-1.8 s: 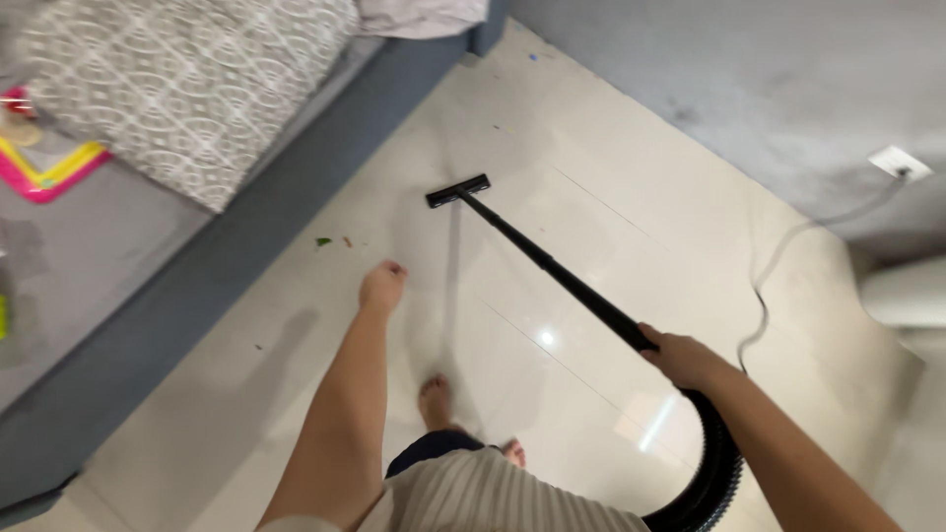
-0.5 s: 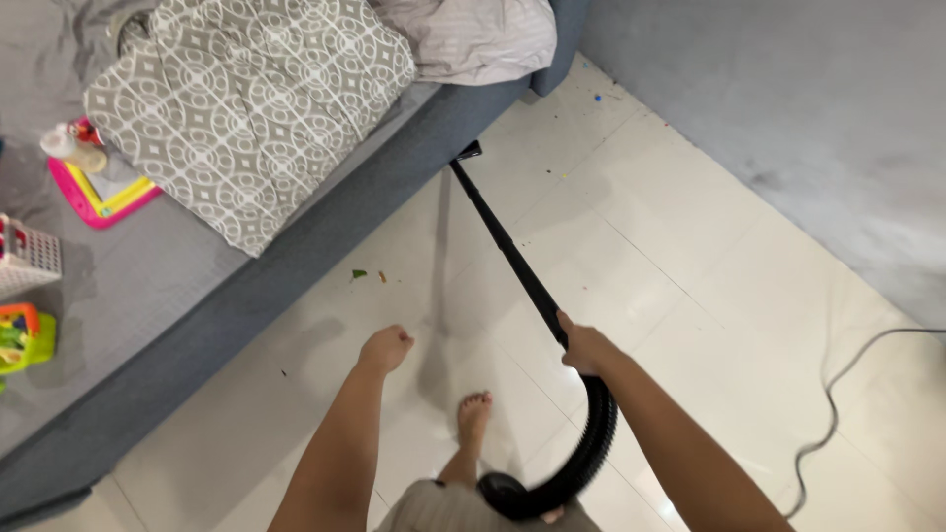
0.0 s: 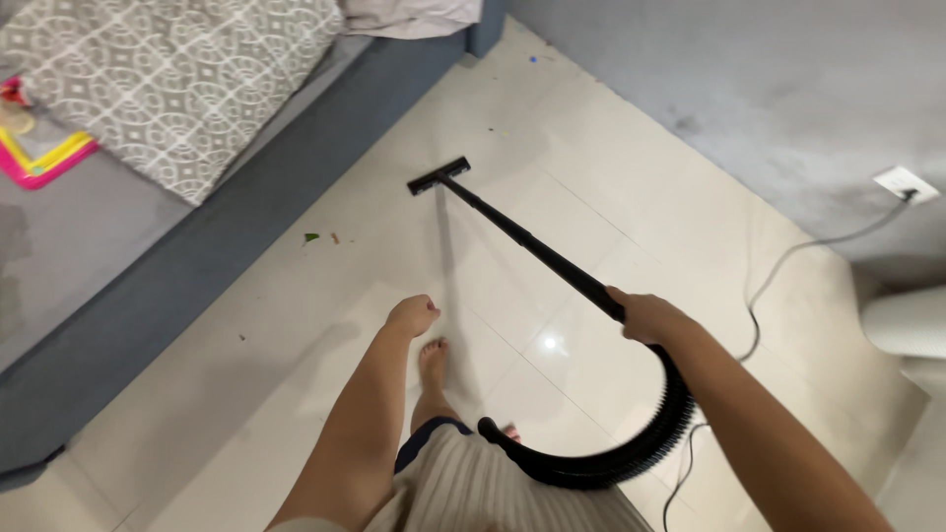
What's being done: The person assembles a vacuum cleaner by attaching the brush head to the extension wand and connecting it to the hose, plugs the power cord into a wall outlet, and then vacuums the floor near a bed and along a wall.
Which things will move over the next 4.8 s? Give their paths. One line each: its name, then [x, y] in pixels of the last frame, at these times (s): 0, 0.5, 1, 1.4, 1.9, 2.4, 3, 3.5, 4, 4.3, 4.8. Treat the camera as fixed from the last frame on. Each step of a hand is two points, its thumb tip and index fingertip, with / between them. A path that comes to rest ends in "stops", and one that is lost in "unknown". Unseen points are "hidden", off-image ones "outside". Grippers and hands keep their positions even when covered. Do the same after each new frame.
black vacuum wand with brush head and hose: [553, 260] [535, 223] [514, 135] [621, 153] [602, 137] [592, 81] [617, 34] [630, 60] [668, 84] [701, 61] [742, 58]
left hand: [437, 312]/[430, 311] [465, 246]/[459, 251] [427, 160]/[422, 159] [458, 184]/[455, 188] [513, 178]/[511, 180] [496, 139]/[492, 145] [511, 143]/[507, 149] [520, 167]/[514, 176] [559, 152]/[550, 161] [576, 156]/[567, 163] [555, 173]/[546, 181]
right hand: [635, 330]/[612, 285] [583, 289]/[579, 256] [559, 185]/[559, 162] [698, 210]/[690, 183] [645, 190]/[640, 172] [637, 129]/[635, 114] [657, 78]/[653, 69] [676, 101]/[673, 92] [713, 122]/[710, 110] [746, 84]/[736, 78] [802, 73]/[790, 73]

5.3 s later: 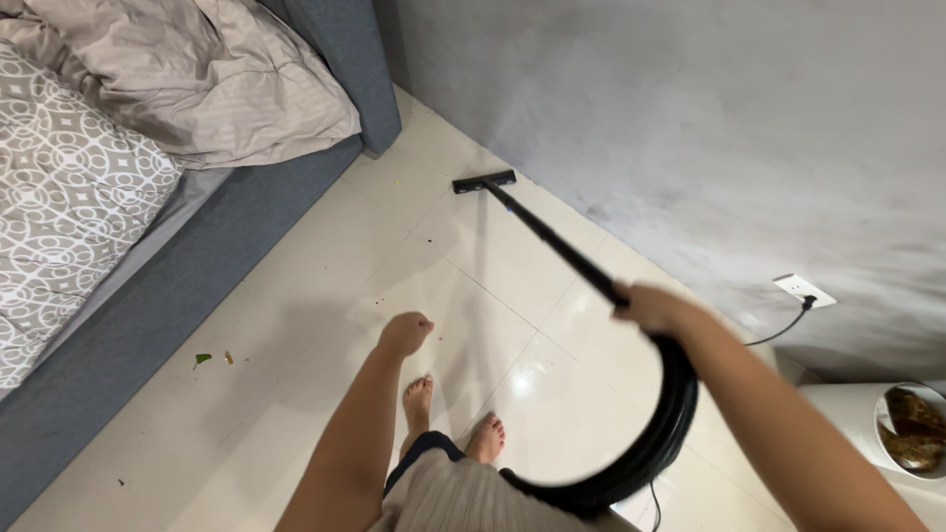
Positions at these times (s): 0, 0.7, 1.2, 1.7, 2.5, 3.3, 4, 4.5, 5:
black vacuum wand with brush head and hose: [568, 253] [517, 282] [465, 264] [455, 329] outside outside outside outside outside
left hand: [431, 325]/[424, 327] [388, 361]/[384, 364] [318, 345]/[316, 343] [219, 414]/[225, 406] outside outside outside outside outside
right hand: [615, 314]/[616, 287] [565, 384]/[560, 332] [488, 338]/[492, 302] [499, 422]/[499, 366] outside outside outside outside outside

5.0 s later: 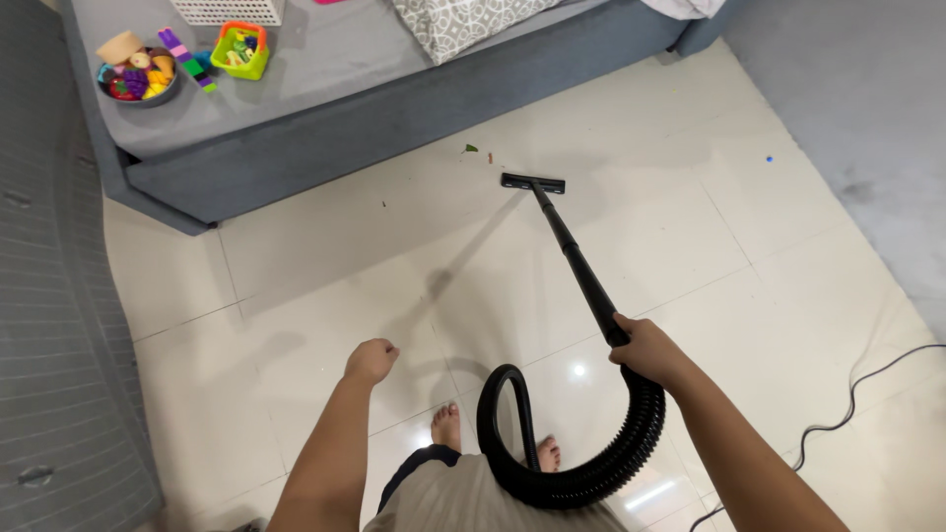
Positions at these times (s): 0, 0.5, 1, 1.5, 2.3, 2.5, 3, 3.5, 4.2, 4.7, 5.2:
black vacuum wand with brush head and hose: [579, 267] [545, 265] [536, 268] [524, 242] [508, 252] [502, 272] [500, 247] [562, 292] [581, 256] [529, 251] [500, 217]
left hand: [397, 351]/[391, 352] [384, 299]/[382, 299] [502, 348]/[499, 344] [458, 344]/[456, 343] [430, 360]/[428, 361] [420, 363]/[418, 363] [409, 367]/[406, 368] [456, 351]/[455, 356] [466, 333]/[465, 331] [363, 329]/[360, 330] [361, 339]/[359, 340]
right hand: [615, 358]/[618, 317] [581, 355]/[585, 315] [578, 377]/[577, 329] [560, 330]/[561, 291] [536, 343]/[541, 302] [542, 376]/[542, 332] [533, 333]/[536, 291] [639, 436]/[638, 407] [603, 348]/[613, 309] [571, 345]/[573, 302] [532, 299]/[534, 267]

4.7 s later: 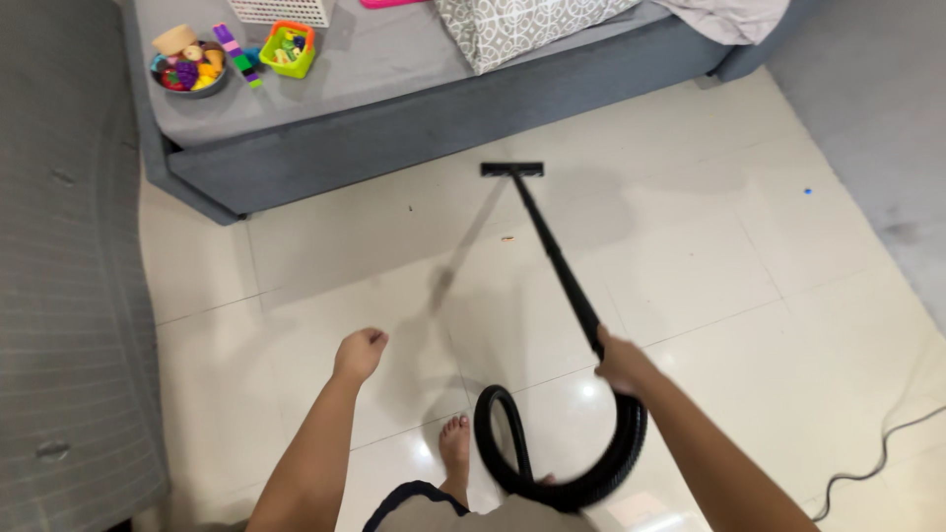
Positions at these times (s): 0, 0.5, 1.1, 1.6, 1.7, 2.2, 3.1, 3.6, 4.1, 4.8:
black vacuum wand with brush head and hose: [562, 267] [534, 231] [513, 265] [510, 293] [523, 318] [500, 304] [452, 298] [411, 285] [366, 301] [388, 273]
left hand: [386, 334]/[383, 334] [383, 344]/[381, 344] [381, 341]/[378, 342] [375, 376]/[372, 375] [375, 382]/[372, 382] [376, 401]/[373, 399] [341, 443]/[339, 440] [273, 447]/[276, 445] [238, 388]/[239, 386] [225, 451]/[228, 450]
right hand: [600, 368]/[604, 323] [561, 317]/[565, 284] [564, 367]/[560, 317] [581, 394]/[568, 342] [610, 420]/[589, 365] [567, 380]/[551, 330] [506, 370]/[498, 327] [485, 371]/[470, 321] [438, 386]/[422, 334] [447, 339]/[451, 302]

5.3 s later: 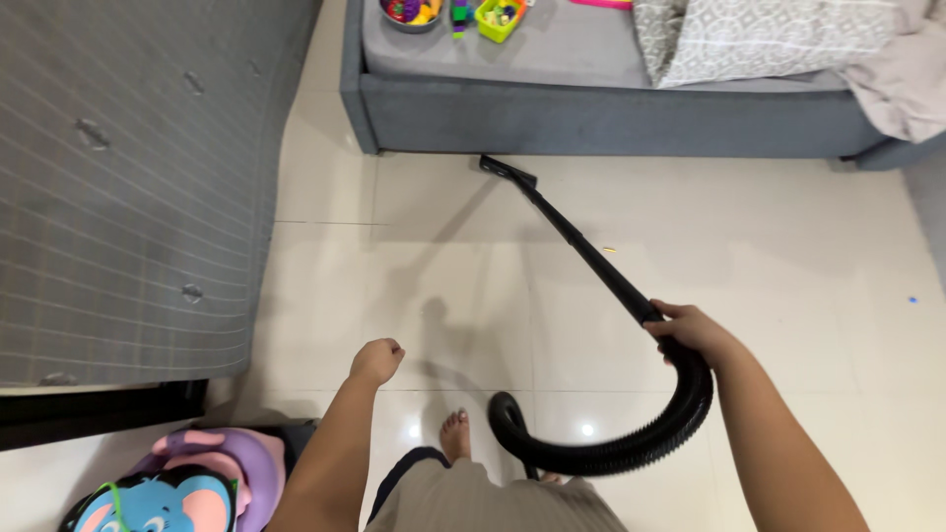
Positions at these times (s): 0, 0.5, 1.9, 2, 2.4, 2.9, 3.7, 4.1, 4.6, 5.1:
black vacuum wand with brush head and hose: [596, 260] [630, 282] [626, 282] [619, 282] [612, 291] [604, 298] [601, 308] [635, 312] [680, 322] [517, 261]
left hand: [402, 350]/[398, 350] [416, 349]/[410, 349] [424, 273]/[422, 273] [428, 277]/[425, 277] [422, 295]/[417, 296] [421, 313]/[414, 312] [426, 328]/[420, 327] [470, 326]/[466, 326] [536, 339]/[531, 340] [405, 286]/[402, 286]
right hand: [645, 327]/[646, 305] [673, 357]/[674, 332] [671, 351]/[670, 331] [664, 355]/[664, 333] [650, 377]/[657, 349] [633, 385]/[640, 355] [632, 425]/[640, 371] [693, 449]/[696, 396] [725, 451]/[726, 395] [560, 339]/[550, 304]

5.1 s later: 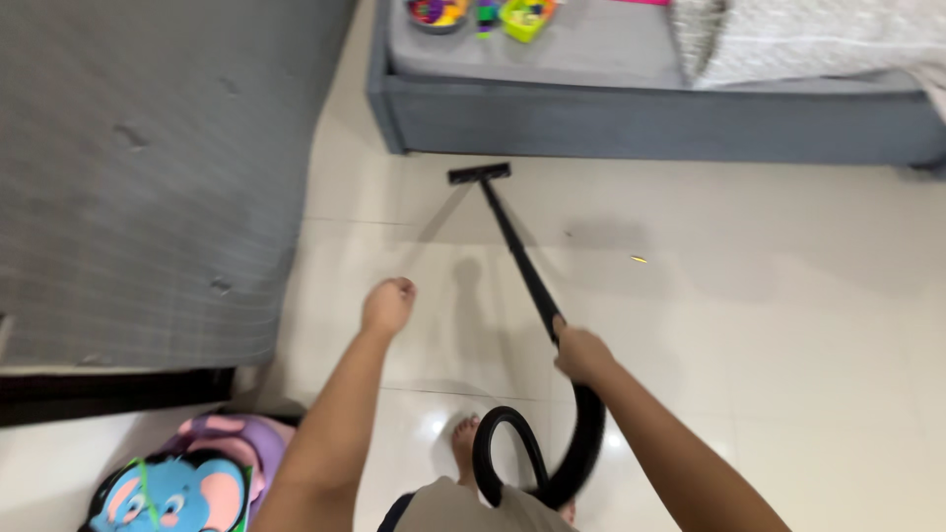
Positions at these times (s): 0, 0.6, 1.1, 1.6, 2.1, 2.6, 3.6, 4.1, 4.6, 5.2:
black vacuum wand with brush head and hose: [528, 270] [484, 270] [505, 292] [614, 481] [454, 382] [398, 351] [420, 461] [393, 478] [540, 479] outside
left hand: [413, 291]/[411, 290] [344, 320]/[344, 318] [340, 381]/[337, 375] [370, 446]/[367, 437] [301, 504]/[300, 496] [275, 509]/[277, 500] [279, 525]/[276, 517] [306, 528]/[306, 519] [345, 511]/[343, 505] [401, 482]/[398, 477]
right hand: [568, 354]/[560, 318] [547, 378]/[534, 327] [587, 380]/[564, 331] outside [555, 464]/[522, 408] [486, 415]/[457, 369] [548, 522]/[496, 472] [512, 527]/[465, 482] outside/[635, 486] outside

